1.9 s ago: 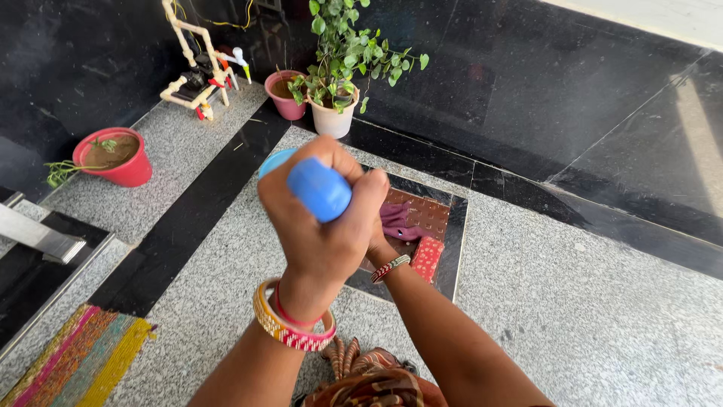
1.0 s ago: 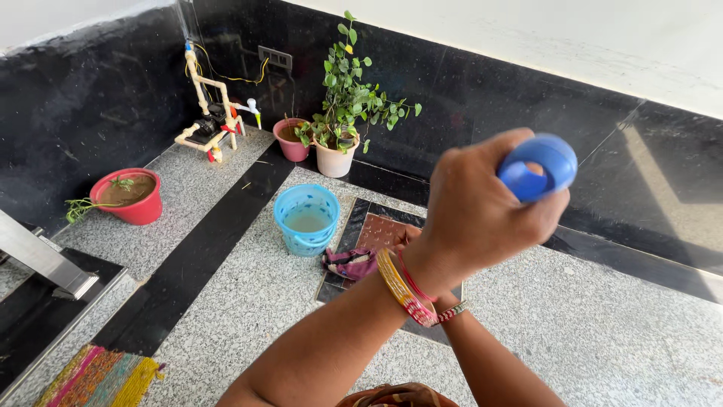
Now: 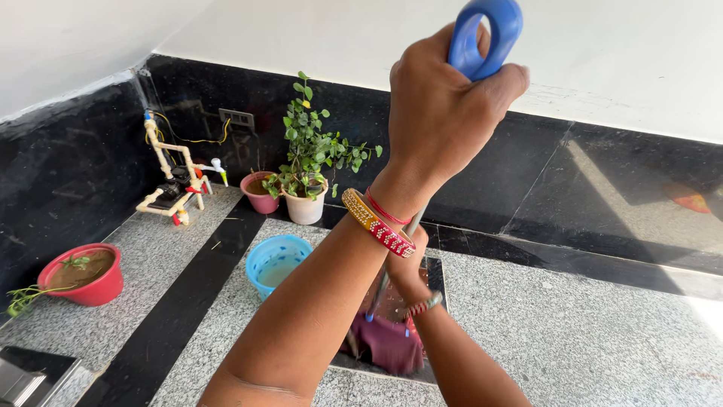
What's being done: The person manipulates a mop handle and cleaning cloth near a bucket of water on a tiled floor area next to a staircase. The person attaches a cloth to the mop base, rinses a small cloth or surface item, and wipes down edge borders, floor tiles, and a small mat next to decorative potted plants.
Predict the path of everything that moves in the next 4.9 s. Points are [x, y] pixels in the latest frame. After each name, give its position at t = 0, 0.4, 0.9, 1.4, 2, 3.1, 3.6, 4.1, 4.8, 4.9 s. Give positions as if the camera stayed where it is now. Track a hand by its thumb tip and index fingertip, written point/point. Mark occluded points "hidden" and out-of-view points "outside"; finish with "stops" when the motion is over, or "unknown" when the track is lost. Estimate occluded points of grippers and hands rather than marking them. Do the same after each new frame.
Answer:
blue-handled mop with purple cloth: [411, 226] [510, 97] [500, 185] [537, 210] [609, 225] [469, 297] [263, 289] [156, 327] [30, 313] [26, 319]
left hand: [514, 69]/[476, 96] [548, 92]/[530, 94] [529, 175]/[509, 184] [565, 182]/[542, 183] [579, 198]/[581, 186] [389, 305]/[365, 298] [165, 294]/[149, 293] outside outside outside
right hand: [388, 221]/[391, 227] [411, 177]/[418, 186] [538, 188]/[510, 194] [483, 216]/[480, 227] [484, 289]/[487, 286] [409, 360]/[426, 350] [317, 362]/[328, 358] [223, 345]/[236, 343] [131, 337]/[142, 337] [138, 338]/[145, 337]

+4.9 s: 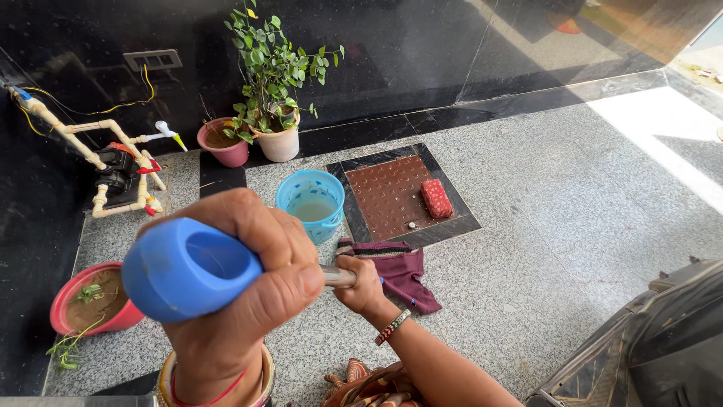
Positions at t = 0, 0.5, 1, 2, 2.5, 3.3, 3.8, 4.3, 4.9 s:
blue-handled mop with purple cloth: [337, 277] [394, 230] [482, 209] [539, 132] [506, 95] [472, 51] [474, 61] [481, 71] [481, 58]
left hand: [313, 271]/[282, 281] [484, 228]/[452, 228] [596, 167]/[568, 168] [571, 68]/[558, 69] [529, 27]/[519, 29] outside [499, 33]/[494, 30] [497, 59]/[496, 63] [521, 11]/[513, 13]
right hand: [335, 279]/[339, 276] [407, 264]/[413, 256] [474, 238]/[479, 231] [506, 165]/[514, 167] [482, 133]/[488, 133] [453, 89]/[460, 85] [458, 87]/[460, 85] [467, 88]/[469, 84] [459, 92]/[462, 90]

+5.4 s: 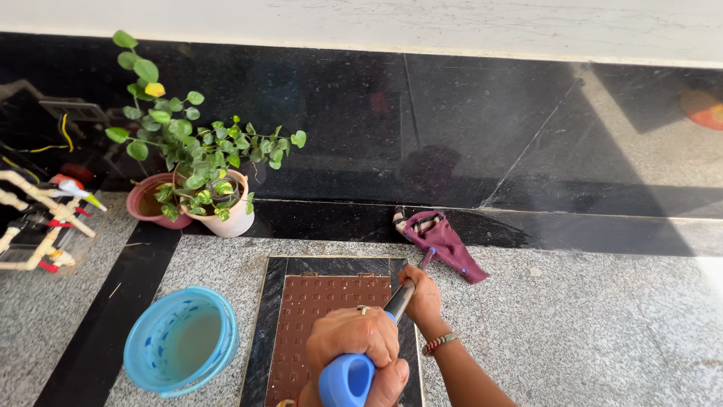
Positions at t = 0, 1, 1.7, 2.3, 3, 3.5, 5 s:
blue-handled mop with purple cloth: [400, 298] [293, 296] [171, 362] [241, 365] [433, 287] [476, 325] outside
left hand: [404, 362]/[375, 364] [247, 365]/[220, 380] outside outside [488, 374]/[446, 364] outside/[466, 393] unknown
right hand: [401, 285]/[404, 282] [319, 272]/[317, 270] [216, 317]/[213, 320] [272, 320]/[272, 316] [426, 273]/[426, 270] [472, 307]/[471, 305] outside

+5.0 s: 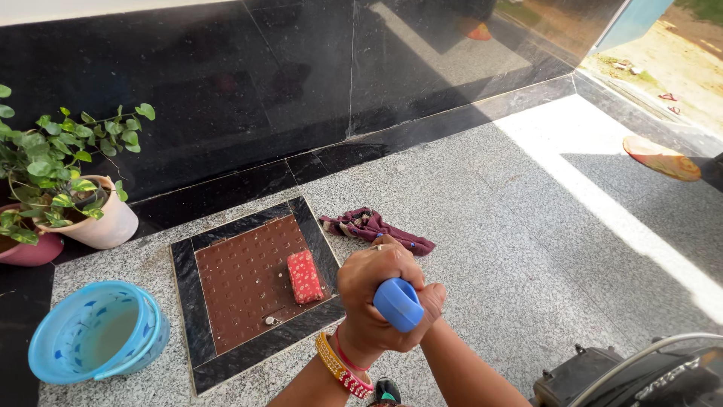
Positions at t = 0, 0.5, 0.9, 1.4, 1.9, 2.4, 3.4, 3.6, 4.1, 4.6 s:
blue-handled mop with purple cloth: [398, 303] [401, 231] [393, 245] [352, 343] outside [245, 303] [114, 270] [89, 289] [91, 313] outside
left hand: [439, 285]/[413, 289] [430, 249]/[421, 254] [431, 269]/[421, 278] outside outside [172, 382]/outside [79, 253]/[67, 278] [18, 279]/[6, 303] outside outside
right hand: [390, 268]/[381, 260] [384, 239]/[386, 222] [381, 245]/[374, 240] [350, 309]/[350, 300] [309, 371]/[313, 361] [270, 280]/[267, 272] [141, 265]/[134, 270] [122, 282]/[115, 287] [133, 298]/[132, 300] [142, 389]/[153, 376]

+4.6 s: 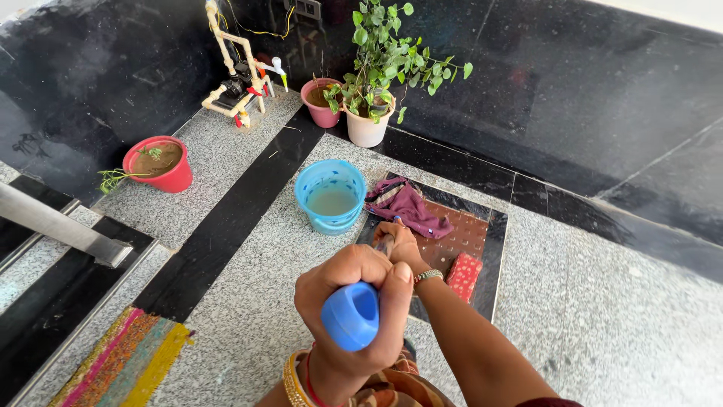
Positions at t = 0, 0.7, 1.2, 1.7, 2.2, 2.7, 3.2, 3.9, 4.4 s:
blue-handled mop with purple cloth: [384, 246] [323, 332] [302, 314] [241, 283] [104, 291] [156, 322] [291, 326] [393, 314] [416, 238]
left hand: [400, 262]/[380, 289] outside outside outside outside outside [121, 282]/[113, 282] [324, 254]/[310, 254] [396, 139]/[382, 143]
right hand: [374, 244]/[381, 242] [330, 306]/[338, 296] [327, 286]/[333, 280] [298, 275]/[313, 266] [224, 296]/[237, 288] [262, 330]/[272, 324] [351, 347]/[358, 342] [421, 336]/[429, 332] [425, 269]/[444, 269]

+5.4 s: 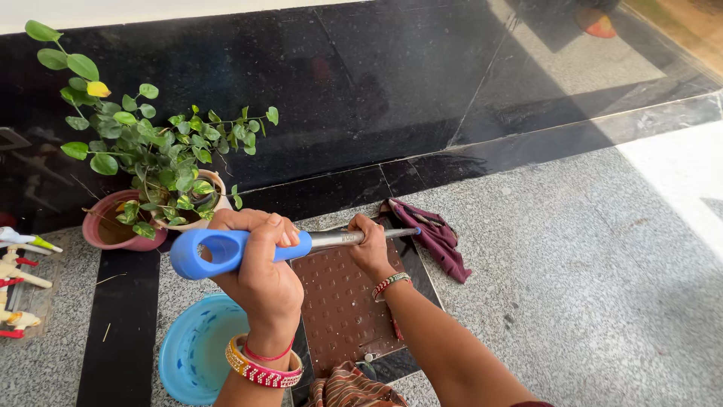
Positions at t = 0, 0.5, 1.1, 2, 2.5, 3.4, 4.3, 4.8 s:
blue-handled mop with purple cloth: [334, 239] [286, 242] [158, 346] [116, 386] [186, 268] [136, 216] [145, 214] [111, 317]
left hand: [271, 220]/[263, 232] [208, 246]/[202, 261] outside outside [88, 301]/[85, 317] [4, 222]/[5, 202] [51, 217]/[54, 232] outside
right hand: [349, 235]/[353, 233] [300, 237]/[306, 231] [187, 319]/[191, 312] [175, 336]/[176, 330] [215, 258]/[221, 249] [165, 221]/[172, 214] [166, 216]/[174, 212] [156, 292]/[161, 286]

